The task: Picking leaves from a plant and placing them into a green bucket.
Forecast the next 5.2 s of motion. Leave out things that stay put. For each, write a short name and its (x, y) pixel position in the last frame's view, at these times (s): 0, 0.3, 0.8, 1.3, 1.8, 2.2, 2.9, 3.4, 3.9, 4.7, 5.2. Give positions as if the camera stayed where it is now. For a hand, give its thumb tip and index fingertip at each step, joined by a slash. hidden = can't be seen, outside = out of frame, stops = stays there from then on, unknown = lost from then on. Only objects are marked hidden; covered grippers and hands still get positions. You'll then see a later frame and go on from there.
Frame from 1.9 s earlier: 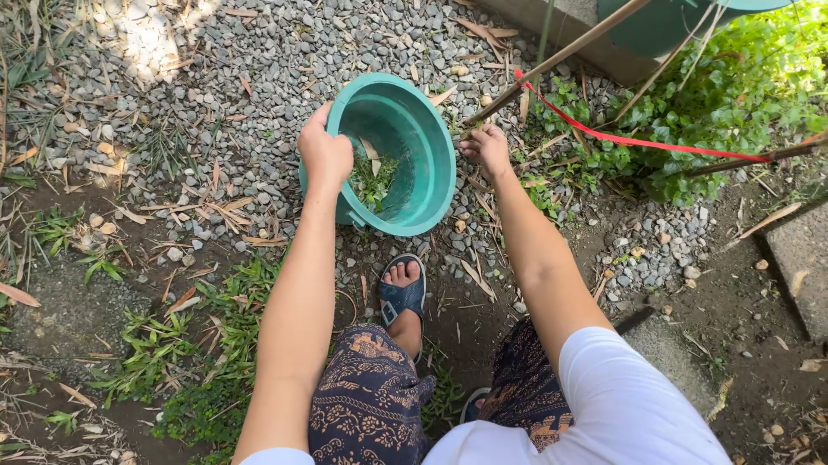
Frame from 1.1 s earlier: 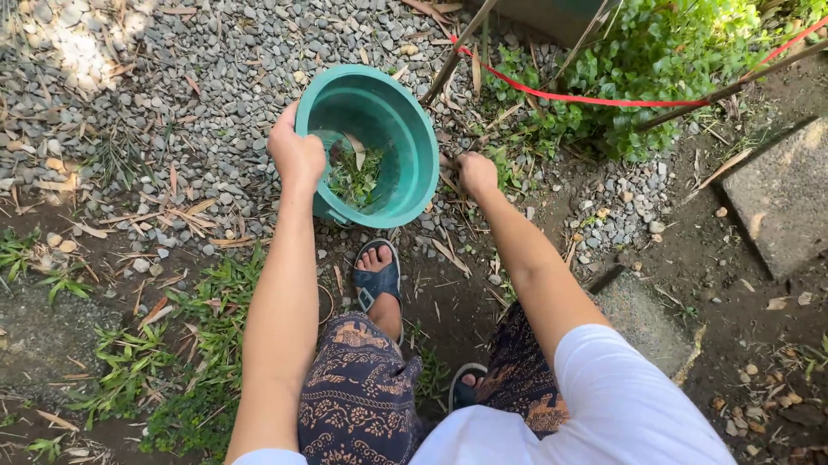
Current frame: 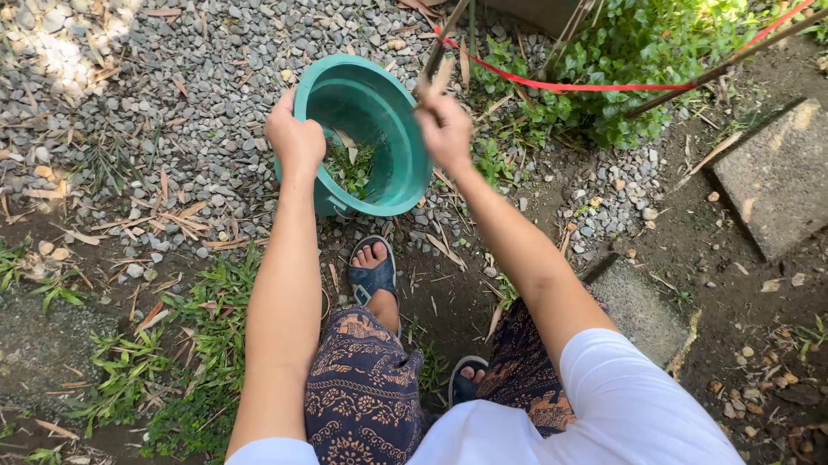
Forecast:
green plastic bucket: (358, 137) (363, 138) (364, 136) (366, 136) (363, 136) (373, 123) (390, 151) (397, 151) (388, 148) (399, 146) (400, 146)
bunch of dry tan leaves: (436, 80) (351, 173) (348, 171) (351, 170) (347, 171) (358, 149) (375, 168) (382, 167) (370, 165) (379, 163) (380, 163)
left hand: (303, 122)/(306, 88) (301, 123)/(305, 89) (305, 119)/(308, 85) (310, 119)/(314, 85) (305, 119)/(309, 84) (331, 84)/(338, 53) (344, 122)/(349, 92) (360, 121)/(368, 89) (337, 120)/(345, 87) stops
right hand: (417, 114)/(415, 103) (460, 119)/(457, 113) (465, 170)/(462, 167) (474, 165)/(469, 165) (476, 164)/(474, 164) (485, 138)/(482, 135) (458, 152)/(456, 138) (479, 139)/(477, 132) (474, 116)/(470, 104) (479, 128)/(484, 126) (479, 99)/(475, 88)

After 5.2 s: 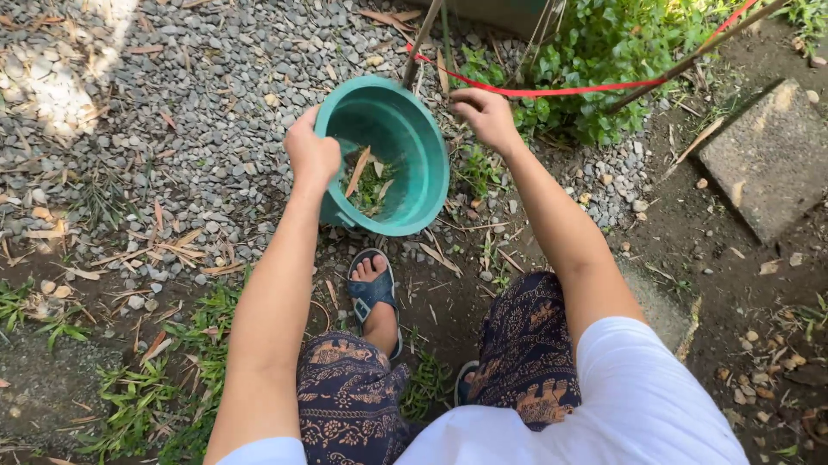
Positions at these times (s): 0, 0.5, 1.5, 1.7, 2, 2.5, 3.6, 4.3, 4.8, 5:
green plastic bucket: (380, 158) (364, 157) (362, 153) (359, 154) (360, 153) (359, 154) (362, 149) stops
left hand: (322, 140)/(327, 107) (322, 134)/(323, 104) (320, 131)/(322, 96) (317, 134)/(320, 99) (314, 132)/(315, 97) (316, 131)/(319, 98) (324, 125)/(328, 93) (319, 127)/(325, 97) (330, 121)/(335, 95) (326, 121)/(330, 89)
right hand: (454, 106)/(450, 96) (479, 155)/(473, 148) (471, 148)/(462, 137) (462, 154)/(457, 141) (469, 143)/(470, 141) (455, 150)/(456, 146) (450, 178)/(458, 168) (465, 171)/(464, 173) (408, 123)/(402, 110) (446, 160)/(449, 152)

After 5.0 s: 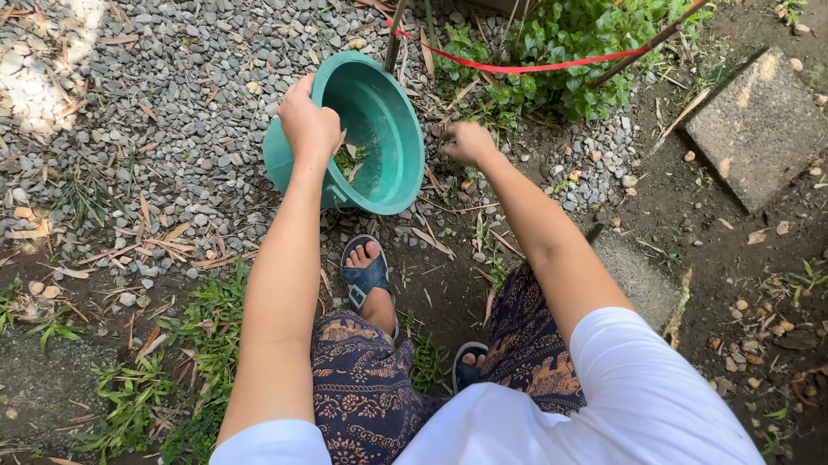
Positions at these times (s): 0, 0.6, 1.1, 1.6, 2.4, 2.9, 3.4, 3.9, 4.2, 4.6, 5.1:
right hand: (441, 148)/(443, 139) (454, 156)/(455, 155) (441, 145)/(442, 148) (372, 100)/(371, 104) (455, 139)/(452, 141) (406, 112)/(406, 111) (453, 169)/(472, 132) (471, 143)/(474, 137) (466, 125)/(468, 119) (450, 117)/(448, 112) (466, 141)/(461, 141)

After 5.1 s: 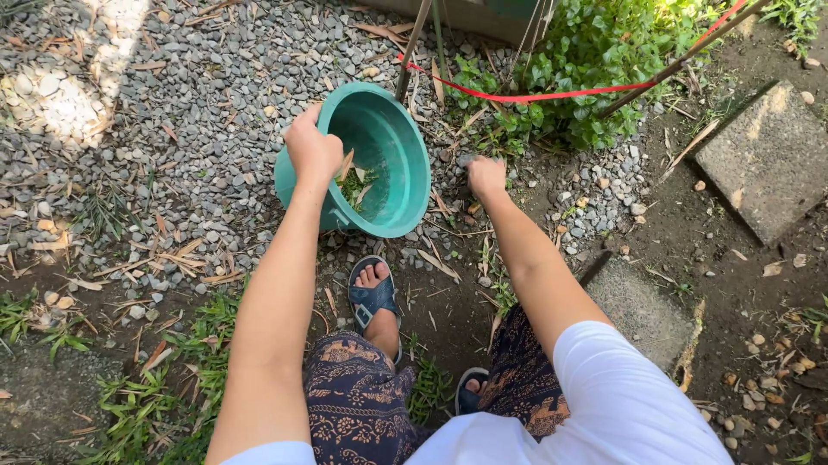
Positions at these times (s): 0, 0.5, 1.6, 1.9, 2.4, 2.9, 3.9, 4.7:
green plastic bucket: (362, 161) (381, 168) stops
left hand: (323, 138)/(327, 107) (350, 141)/(351, 110) (355, 142)/(353, 107) (354, 142)/(359, 104) (352, 139)/(358, 104) stops
right hand: (474, 169)/(469, 168) (441, 153)/(436, 138) (475, 166)/(479, 163) (433, 156)/(425, 138) (466, 198)/(468, 192) (463, 199)/(466, 196) (439, 219)/(458, 213) (466, 200)/(473, 197)

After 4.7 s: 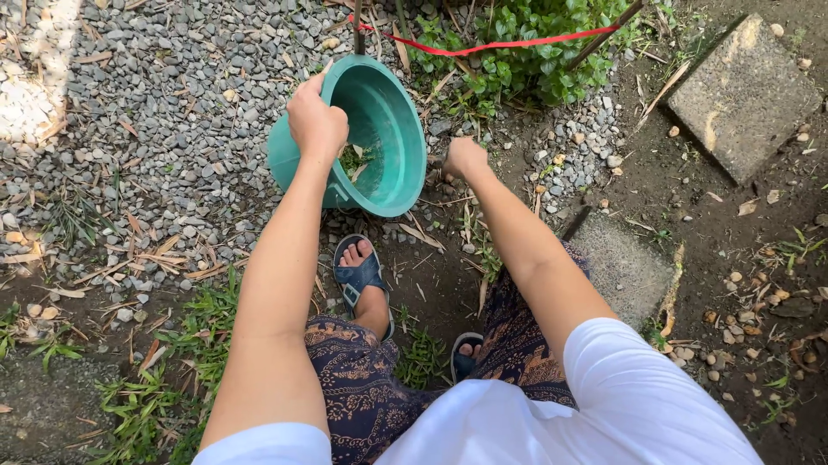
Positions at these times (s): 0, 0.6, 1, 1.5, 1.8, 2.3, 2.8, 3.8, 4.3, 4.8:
green plastic bucket: (358, 138) (360, 144) (365, 140) (368, 136) (366, 131) (356, 125) (368, 135) (378, 132) (373, 128) (360, 143)
bunch of narrow brown leaves: (439, 163) (393, 102) (372, 147) (383, 147) (381, 144) (373, 138) (387, 141) (393, 135) (386, 136) (379, 138)
left hand: (324, 111)/(326, 72) (328, 115)/(326, 78) (334, 104)/(342, 78) (357, 95)/(369, 72) (356, 82)/(367, 58) (373, 67)/(374, 59) (371, 75)/(368, 63) (377, 83)/(374, 52) (367, 76)/(367, 46) (327, 104)/(334, 70)
right hand: (450, 169)/(457, 166) (414, 138)/(414, 133) (477, 178)/(476, 170) (465, 227)/(469, 212) (462, 159)/(466, 154) (443, 119)/(445, 109) (416, 63)/(408, 53) (455, 53)/(459, 50) (407, 108)/(398, 104) (429, 100)/(434, 85)

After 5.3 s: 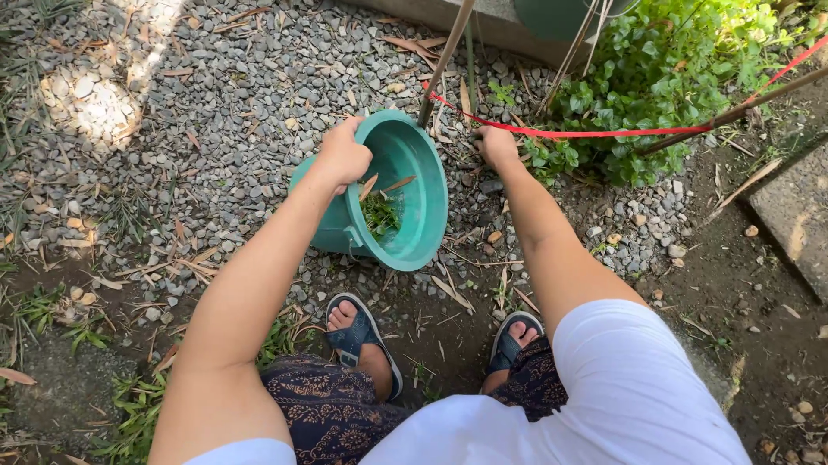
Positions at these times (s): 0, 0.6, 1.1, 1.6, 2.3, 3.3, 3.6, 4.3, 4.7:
green plastic bucket: (380, 192) (377, 196) (386, 202) (426, 208) stops
bunch of narrow brown leaves: (397, 185) (408, 182) (423, 191) (439, 200) (446, 205) (445, 198) hidden hidden hidden
left hand: (358, 155)/(367, 123) (399, 131)/(393, 113) (396, 136)/(393, 131) (403, 148)/(401, 140) (434, 151)/(432, 144) (439, 143)/(439, 135) (457, 151)/(457, 147) (451, 147)/(448, 140) (452, 145)/(449, 142)
right hand: (476, 144)/(474, 133) (480, 140)/(482, 130) (467, 128)/(464, 128) (470, 106)/(465, 111) (512, 106)/(512, 102) (520, 135)/(521, 126) (519, 131)/(522, 134) (539, 121)/(536, 118) (496, 172)/(487, 165)

